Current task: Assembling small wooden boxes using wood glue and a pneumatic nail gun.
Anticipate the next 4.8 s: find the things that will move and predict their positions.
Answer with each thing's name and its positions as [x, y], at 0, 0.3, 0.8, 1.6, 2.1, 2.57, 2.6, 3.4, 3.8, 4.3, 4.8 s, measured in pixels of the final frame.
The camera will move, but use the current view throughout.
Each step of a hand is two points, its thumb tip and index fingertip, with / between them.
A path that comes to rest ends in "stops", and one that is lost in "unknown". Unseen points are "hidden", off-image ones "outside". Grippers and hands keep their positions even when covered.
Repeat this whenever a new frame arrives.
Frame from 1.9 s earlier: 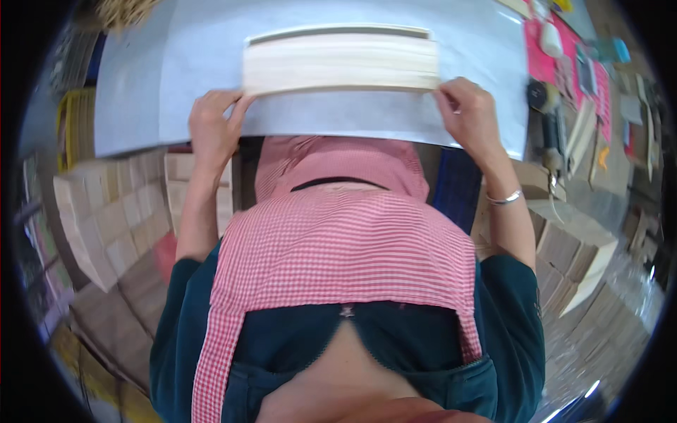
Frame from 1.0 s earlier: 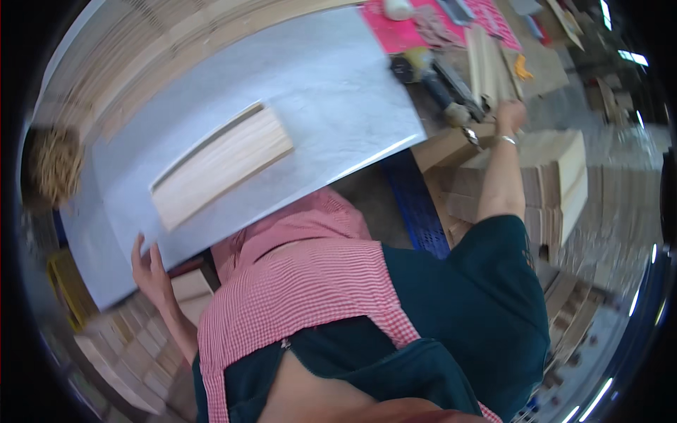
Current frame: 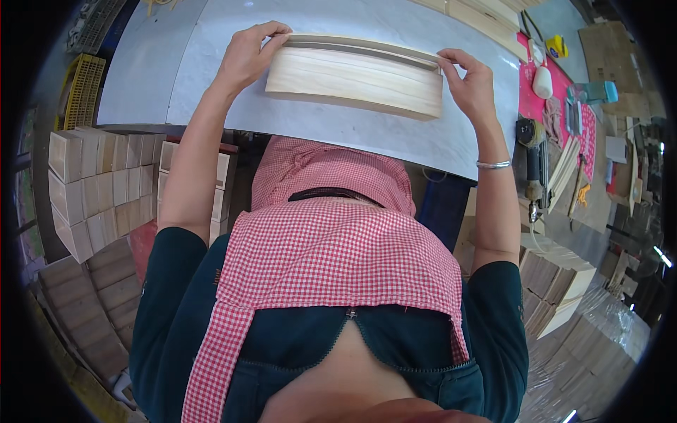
wooden box: [354, 79] [354, 79] [354, 79] [354, 79] [357, 80] [354, 79] [355, 79] [346, 68] stops
left hand: [285, 37]/[287, 32] [284, 37]/[287, 32] [285, 39]/[290, 29] [286, 37]/[286, 35] [272, 52]/[274, 50] [268, 56]/[271, 53] [268, 57]/[271, 53] [400, 116]/[406, 84] stops
right hand: [444, 62]/[442, 57] [442, 66]/[439, 61] [443, 65]/[440, 59] [442, 62]/[442, 60] [446, 83]/[444, 81] [441, 81]/[443, 79] [440, 81]/[443, 79] [434, 85]/[438, 78] [436, 125]/[437, 117] [435, 125]/[435, 123] [443, 103]/[443, 93]

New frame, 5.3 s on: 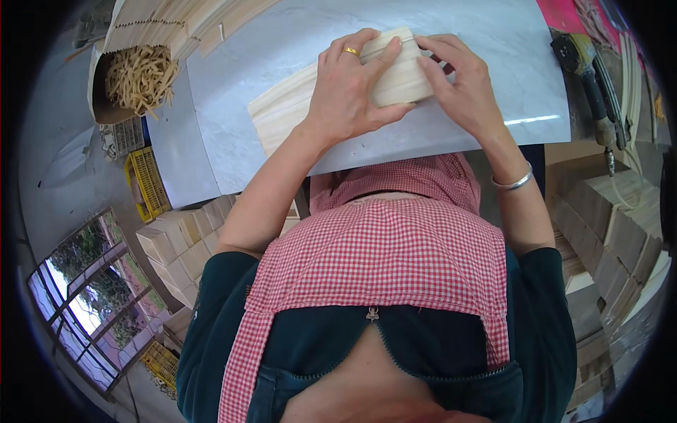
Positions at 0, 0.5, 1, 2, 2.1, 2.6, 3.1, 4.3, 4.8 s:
wooden box: [312, 104] [316, 103] [332, 102] [339, 92] [340, 91] [339, 96] [342, 97] [353, 98] [348, 91]
thin wooden slat: [312, 70] [315, 69] [318, 70] hidden hidden hidden [326, 70] [334, 68] hidden
pneumatic nail gun: [587, 82] [587, 82] [583, 71] [505, 126] [505, 123] [497, 92] [489, 77] [449, 15] [491, 65]
left hand: [400, 105]/[402, 46] [404, 102]/[402, 44] [409, 96]/[397, 38] [423, 93]/[402, 41] [425, 95]/[404, 43] [421, 92]/[396, 41] [422, 90]/[395, 37] [420, 90]/[388, 39] [312, 142]/[297, 98]
right hand: [422, 65]/[415, 46] [444, 98]/[439, 89] [580, 90]/[598, 70] [497, 154]/[515, 148] [499, 152]/[515, 147] [491, 128]/[507, 126] [484, 111]/[501, 115] [459, 47]/[483, 60] [497, 103]/[514, 108]

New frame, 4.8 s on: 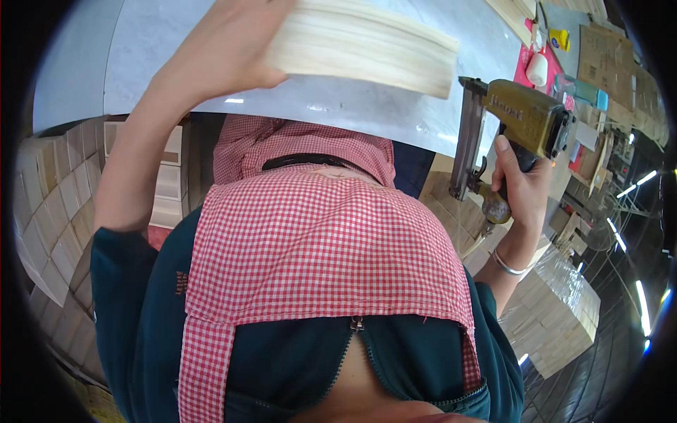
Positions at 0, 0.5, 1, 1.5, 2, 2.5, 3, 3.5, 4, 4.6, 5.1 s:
wooden box: [354, 47] [402, 43] [400, 42] [377, 33] [374, 28] [334, 46] [331, 37] [350, 36] [342, 38] [352, 31] [414, 46]
pneumatic nail gun: [518, 125] [499, 136] [493, 124] [400, 122] [369, 109] [323, 52] [326, 28] outside outside outside [494, 15]
left hand: [293, 78]/[292, 20] [350, 72]/[346, 23] [343, 78]/[344, 22] [319, 76]/[338, 6] [324, 73]/outside [332, 61]/outside [334, 61]/outside [339, 12]/[321, 1] [328, 7]/outside [341, 10]/outside [390, 73]/[406, 17]
right hand: [497, 140]/[498, 146] [473, 142]/[477, 143] [471, 140]/[477, 139] [407, 143]/[426, 129] [385, 140]/[405, 125] [387, 92]/[406, 87] [391, 84]/[408, 82] [414, 39]/[431, 44] [400, 31]/[421, 26] [417, 30]/[435, 40] [490, 68]/[494, 79]

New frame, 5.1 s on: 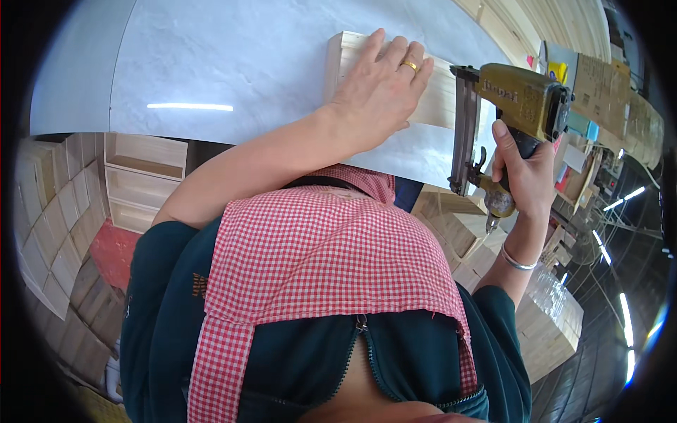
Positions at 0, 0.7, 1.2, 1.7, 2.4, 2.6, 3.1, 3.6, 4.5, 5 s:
wooden box: [428, 93] [431, 93] [346, 28] [159, 125] [124, 204] [115, 167] stops
pneumatic nail gun: [515, 108] [515, 99] [517, 150] [494, 174] stops
foldable grooved wooden frame: hidden hidden hidden hidden hidden hidden outside outside [379, 31] [378, 65]
left hand: [401, 112]/[423, 61] [406, 114]/[426, 65] [311, 52]/[314, 22] [190, 123]/[171, 88] [150, 164]/[139, 157] [151, 161]/[146, 158] [119, 181]/[110, 186] outside [272, 47]/[275, 10] [307, 84]/[314, 34]
right hand: [495, 125]/[496, 132] [497, 121]/[499, 127] [499, 157]/[512, 149] [491, 109]/[499, 107] [521, 138]/[522, 144] [509, 120]/[511, 118] [482, 49]/[488, 33] [482, 58]/[481, 40] [399, 95]/[401, 81] [347, 97]/[360, 89]

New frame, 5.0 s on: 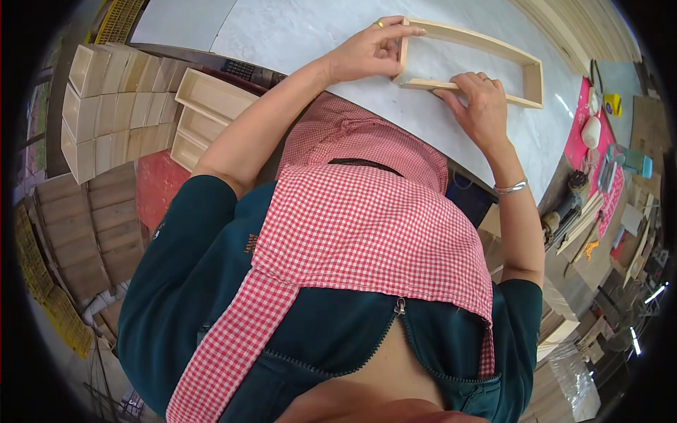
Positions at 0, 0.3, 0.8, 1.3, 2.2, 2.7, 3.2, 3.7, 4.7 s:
foldable grooved wooden frame: [471, 63] [471, 66] [474, 68] [478, 71] [441, 34] [445, 44] [463, 31] [472, 36] [465, 39]
pinkish rag: [589, 162] [589, 162] [589, 162] [589, 162] [589, 163] [570, 95] [541, 139] [421, 29] [591, 155]
left hand: [410, 66]/[420, 29] [404, 88]/[424, 39] [406, 82]/[426, 35] [406, 82]/[425, 34] [361, 52]/[361, 12] [369, 54]/[368, 14] [393, 30]/[392, 14] [400, 35]/[399, 19] [393, 66]/[410, 16]
right hand: [442, 92]/[454, 86] [441, 89]/[454, 88] [441, 87]/[454, 85] [458, 70]/[461, 83] [593, 163]/[594, 162] [573, 94]/[574, 93] [536, 136]/[540, 128] [422, 44]/[422, 18] [483, 73]/[508, 55]

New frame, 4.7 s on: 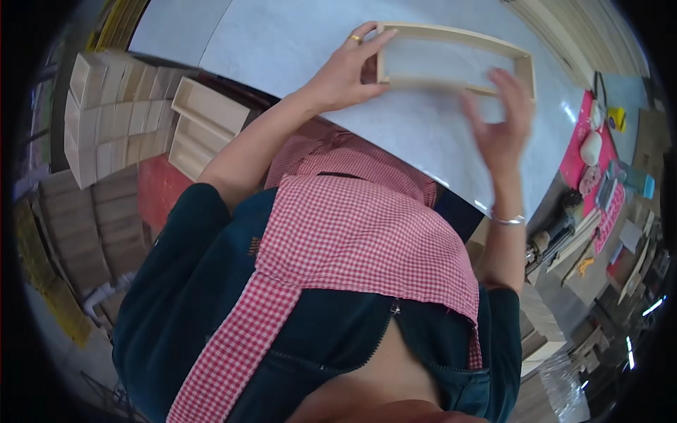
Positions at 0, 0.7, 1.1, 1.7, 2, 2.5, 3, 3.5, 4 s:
pneumatic nail gun: [556, 220] [556, 220] [556, 220] [556, 220] [556, 220] [556, 220] [569, 208] [534, 218] [492, 185]
foldable grooved wooden frame: [455, 59] [450, 58] [449, 57] [452, 60] [450, 61] [458, 66] [465, 55] [491, 67] [492, 74]
left hand: [380, 89]/[396, 36] [383, 79]/[396, 29] [381, 79]/[395, 28] [396, 84]/[398, 24] [399, 91]/[391, 29] [394, 88]/[394, 28] [408, 84]/[398, 36] [430, 92]/[413, 37] [433, 104]/[413, 42]
right hand: [472, 97]/[499, 77] [371, 71]/[399, 77] [384, 81]/[392, 73] [405, 96]/[386, 80] [409, 96]/[387, 79] [468, 112]/[483, 83] [560, 216]/[571, 222] [498, 212]/[498, 216] [443, 190]/[464, 176]

